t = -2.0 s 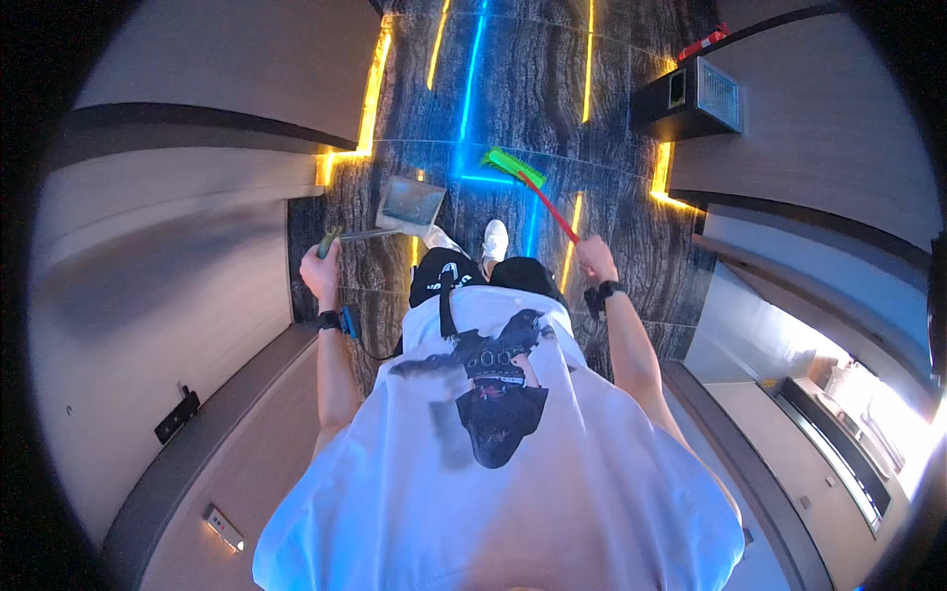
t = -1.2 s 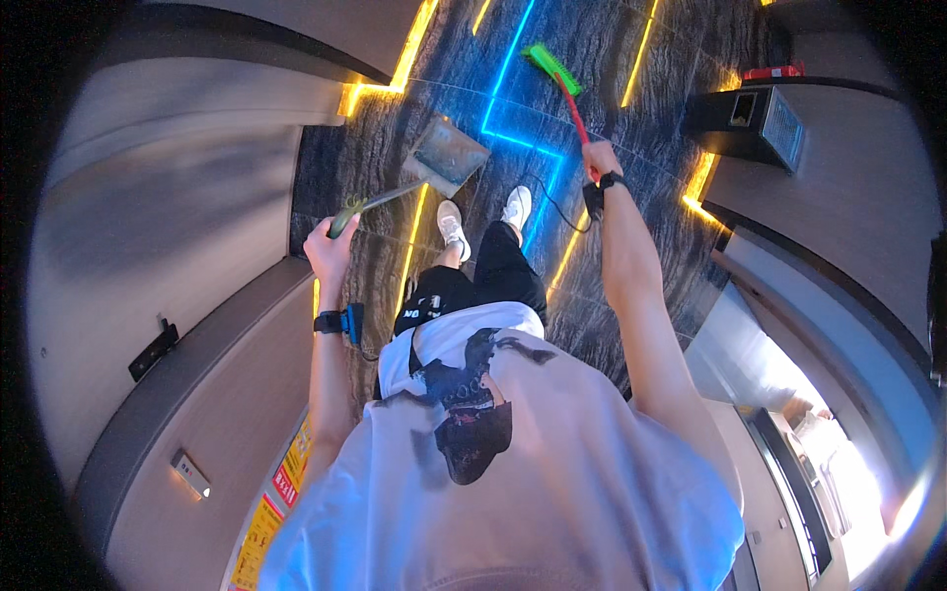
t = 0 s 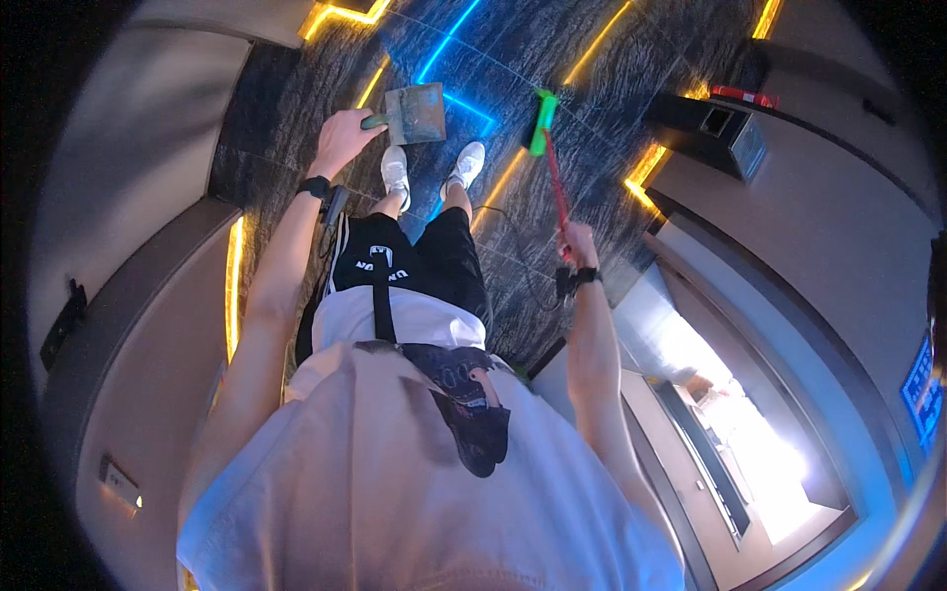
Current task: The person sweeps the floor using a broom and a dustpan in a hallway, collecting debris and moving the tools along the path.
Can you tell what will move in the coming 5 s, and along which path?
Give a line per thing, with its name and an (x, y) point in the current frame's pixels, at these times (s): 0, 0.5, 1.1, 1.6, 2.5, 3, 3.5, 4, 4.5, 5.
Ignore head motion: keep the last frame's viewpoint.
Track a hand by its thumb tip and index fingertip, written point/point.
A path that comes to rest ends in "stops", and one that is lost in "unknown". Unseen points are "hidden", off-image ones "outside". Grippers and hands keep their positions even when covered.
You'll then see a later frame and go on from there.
green broom with red handle: (545, 130) (528, 122) (455, 111) (530, 120) (494, 82) (493, 83) (445, 139) (436, 151) (426, 123) (460, 54)
gray long-handled dustpan: (413, 114) (405, 104) (411, 104) (404, 107) (382, 113) (342, 133) (286, 186) (251, 207) (221, 168) (212, 134)
left hand: (384, 127)/(370, 125) (382, 118)/(366, 116) (388, 111)/(373, 102) (378, 121)/(365, 116) (354, 145)/(341, 135) (285, 179)/(270, 189) (216, 261)/(219, 267) (195, 274)/(200, 282) (173, 231)/(173, 234) (160, 199)/(161, 205)
right hand: (562, 221)/(556, 230) (556, 237)/(549, 248) (500, 223)/(496, 237) (548, 225)/(540, 238) (525, 186)/(524, 201) (518, 178)/(520, 179) (479, 222)/(482, 227) (470, 223)/(464, 228) (459, 196)/(459, 202) (456, 136)/(454, 146)

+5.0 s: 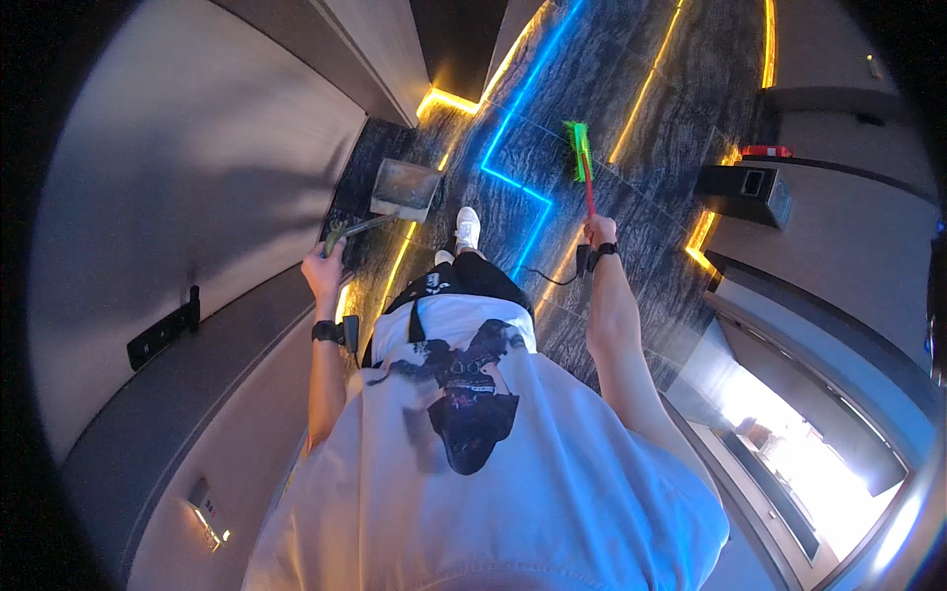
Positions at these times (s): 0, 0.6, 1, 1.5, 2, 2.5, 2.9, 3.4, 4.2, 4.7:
green broom with red handle: (582, 154) (553, 146) (481, 133) (431, 129) (420, 170) (417, 151) (420, 162) (435, 215) (355, 170) (361, 145)
gray long-handled dustpan: (402, 192) (362, 169) (344, 174) (329, 195) (318, 212) (312, 220) (339, 223) (362, 240) (327, 275) (319, 264)
left hand: (341, 239)/(335, 246) (305, 234)/(298, 243) (299, 239)/(295, 243) (290, 260)/(287, 267) (294, 261)/(293, 268) (287, 275)/(285, 282) (296, 278)/(289, 283) (297, 292)/(291, 297) (312, 325)/(307, 325) (312, 329)/(310, 333)
right hand: (583, 218)/(583, 226) (538, 202)/(543, 208) (469, 182)/(474, 185) (440, 183)/(447, 184) (497, 232)/(501, 240) (468, 207)/(472, 217) (459, 227)/(457, 231) (493, 294)/(496, 305) (418, 240)/(417, 237) (385, 205)/(385, 207)

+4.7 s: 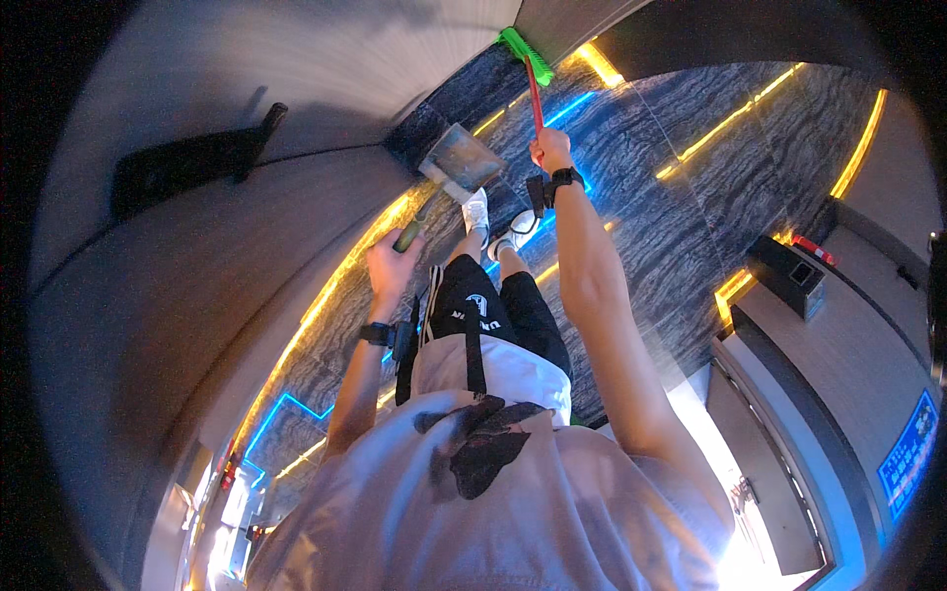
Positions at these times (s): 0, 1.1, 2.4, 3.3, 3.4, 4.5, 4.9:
green broom with red handle: (527, 61) (495, 76) (399, 169) (548, 204) (548, 200) (582, 134) (592, 158)
gray long-handled dustpan: (459, 163) (431, 170) (447, 269) (463, 240) (466, 237) (537, 125) (535, 120)
left hand: (415, 240)/(403, 244) (405, 235)/(394, 237) (428, 334)/(420, 341) (416, 298)/(401, 301) (417, 295)/(402, 298) (476, 160)/(461, 159) (485, 153)/(465, 154)
right hand: (520, 133)/(520, 135) (518, 171)/(523, 175) (492, 187)/(507, 197) (651, 267)/(663, 267) (651, 270)/(664, 270) (604, 263)/(609, 262) (625, 276)/(621, 292)

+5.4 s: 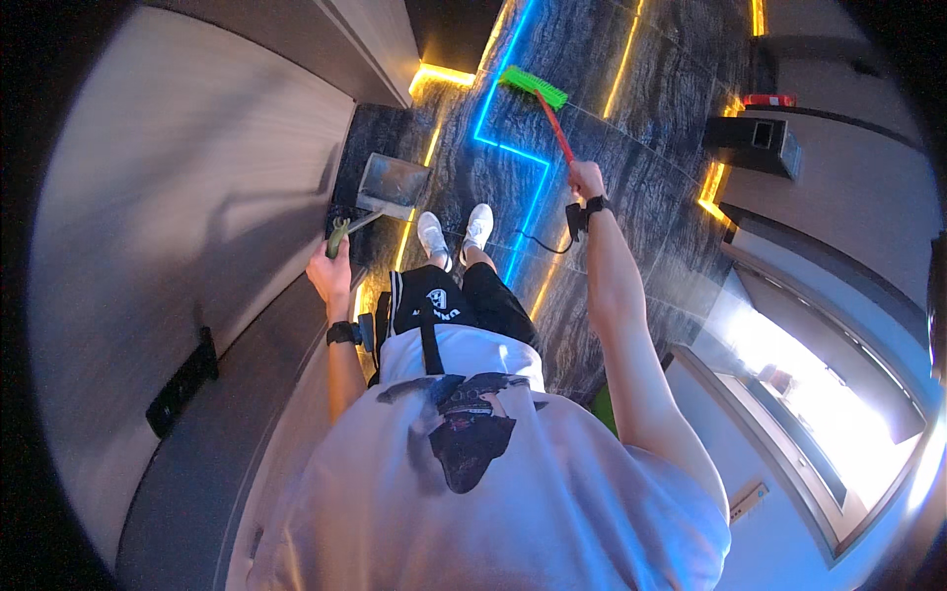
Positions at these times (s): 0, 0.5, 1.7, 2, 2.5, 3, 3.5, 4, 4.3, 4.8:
green broom with red handle: (537, 93) (519, 143) (543, 155) (506, 222) (536, 227) (514, 272) (562, 266) (471, 283) (470, 254) (420, 211)
gray long-handled dustpan: (391, 188) (415, 181) (430, 224) (413, 255) (407, 293) (428, 314) (437, 326) (412, 339) (391, 338) (375, 331)
left hand: (345, 235)/(334, 241) (358, 229)/(345, 234) (382, 274)/(369, 277) (374, 295)/(362, 296) (370, 332)/(360, 331) (373, 351)/(361, 351) (382, 370)/(369, 367) (378, 373)/(369, 373) (375, 370)/(366, 368) (368, 369)/(360, 367)
right hand: (570, 166)/(570, 175) (560, 242)/(559, 255) (565, 242)/(565, 249) (540, 326)/(540, 334) (572, 306)/(567, 317) (541, 346)/(544, 351) (559, 334)/(561, 340) (501, 336)/(505, 341) (515, 303)/(508, 308) (500, 282)/(508, 284)

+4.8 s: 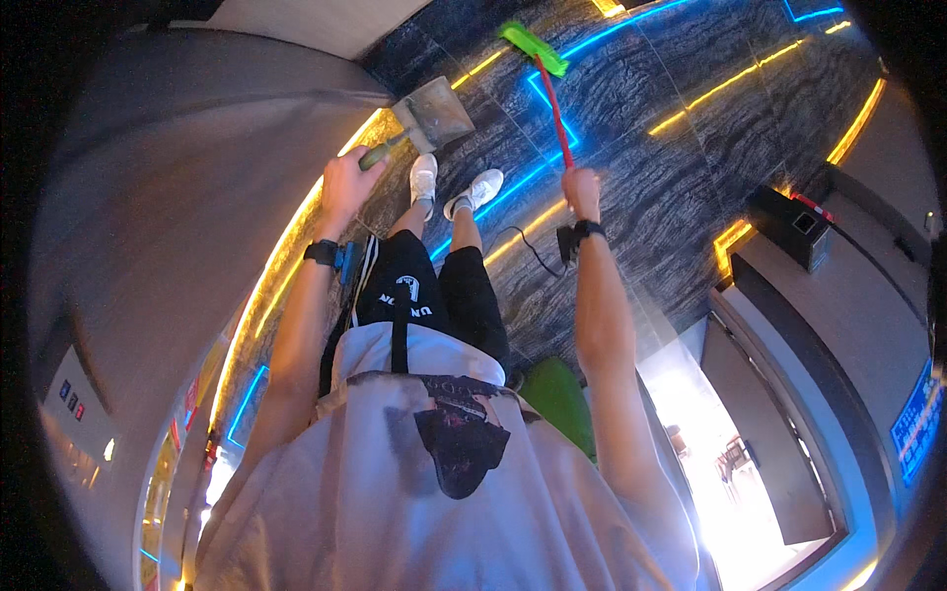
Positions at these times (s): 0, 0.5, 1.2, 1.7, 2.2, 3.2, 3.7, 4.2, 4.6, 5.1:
green broom with red handle: (536, 56) (527, 114) (556, 153) (504, 130) (546, 106) (526, 40) (481, 56) (471, 113) (570, 165) (630, 270)
gray long-handled dustpan: (431, 117) (426, 119) (432, 122) (424, 124) (410, 125) (404, 105) (408, 102) (423, 108) (425, 121) (495, 156)
left hand: (385, 159)/(371, 156) (391, 156)/(379, 153) (391, 140)/(379, 132) (392, 138)/(377, 133) (391, 142)/(377, 139) (376, 131)/(360, 135) (385, 135)/(370, 139) (386, 142)/(377, 135) (389, 129)/(384, 123) (445, 142)/(432, 127)
right hand: (567, 173)/(572, 181) (589, 262)/(592, 272) (548, 258)/(545, 269) (564, 262)/(557, 274) (564, 223)/(567, 234) (585, 137)/(579, 147) (551, 171)/(553, 174) (559, 237)/(555, 249) (579, 302)/(571, 316) (594, 348)/(589, 355)

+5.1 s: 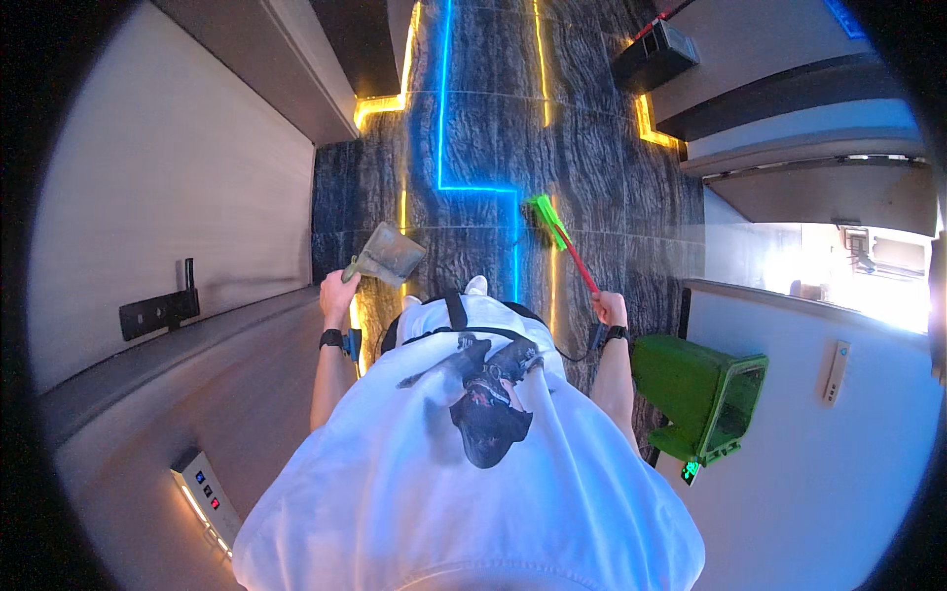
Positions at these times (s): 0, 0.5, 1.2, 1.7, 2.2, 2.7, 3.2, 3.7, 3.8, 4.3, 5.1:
green broom with red handle: (550, 223) (591, 224) (613, 153) (632, 98) (652, 86) (646, 87) (660, 96) (595, 87) (581, 83) (557, 60) (529, 73)
gray long-handled dustpan: (389, 256) (466, 195) (541, 113) (562, 75) (582, 64) (596, 76) (598, 71) (547, 63) (543, 61) (490, 75) (492, 100)
left hand: (356, 274)/(348, 274) (410, 206)/(398, 207) (503, 113)/(491, 114) (533, 79)/(521, 80) (556, 67)/(544, 71) (564, 75)/(555, 78) (566, 72)/(554, 77) (528, 76)/(514, 83) (521, 76)/(508, 83) (476, 91)/(462, 99) (474, 124)/(460, 134)
right hand: (594, 293)/(594, 301) (623, 287)/(620, 292) (652, 213)/(650, 215) (664, 143)/(665, 145) (660, 128)/(661, 131) (659, 127)/(661, 128) (659, 125)/(659, 125) (608, 121)/(609, 123) (596, 128)/(599, 131) (590, 99)/(594, 104) (580, 125)/(581, 129)

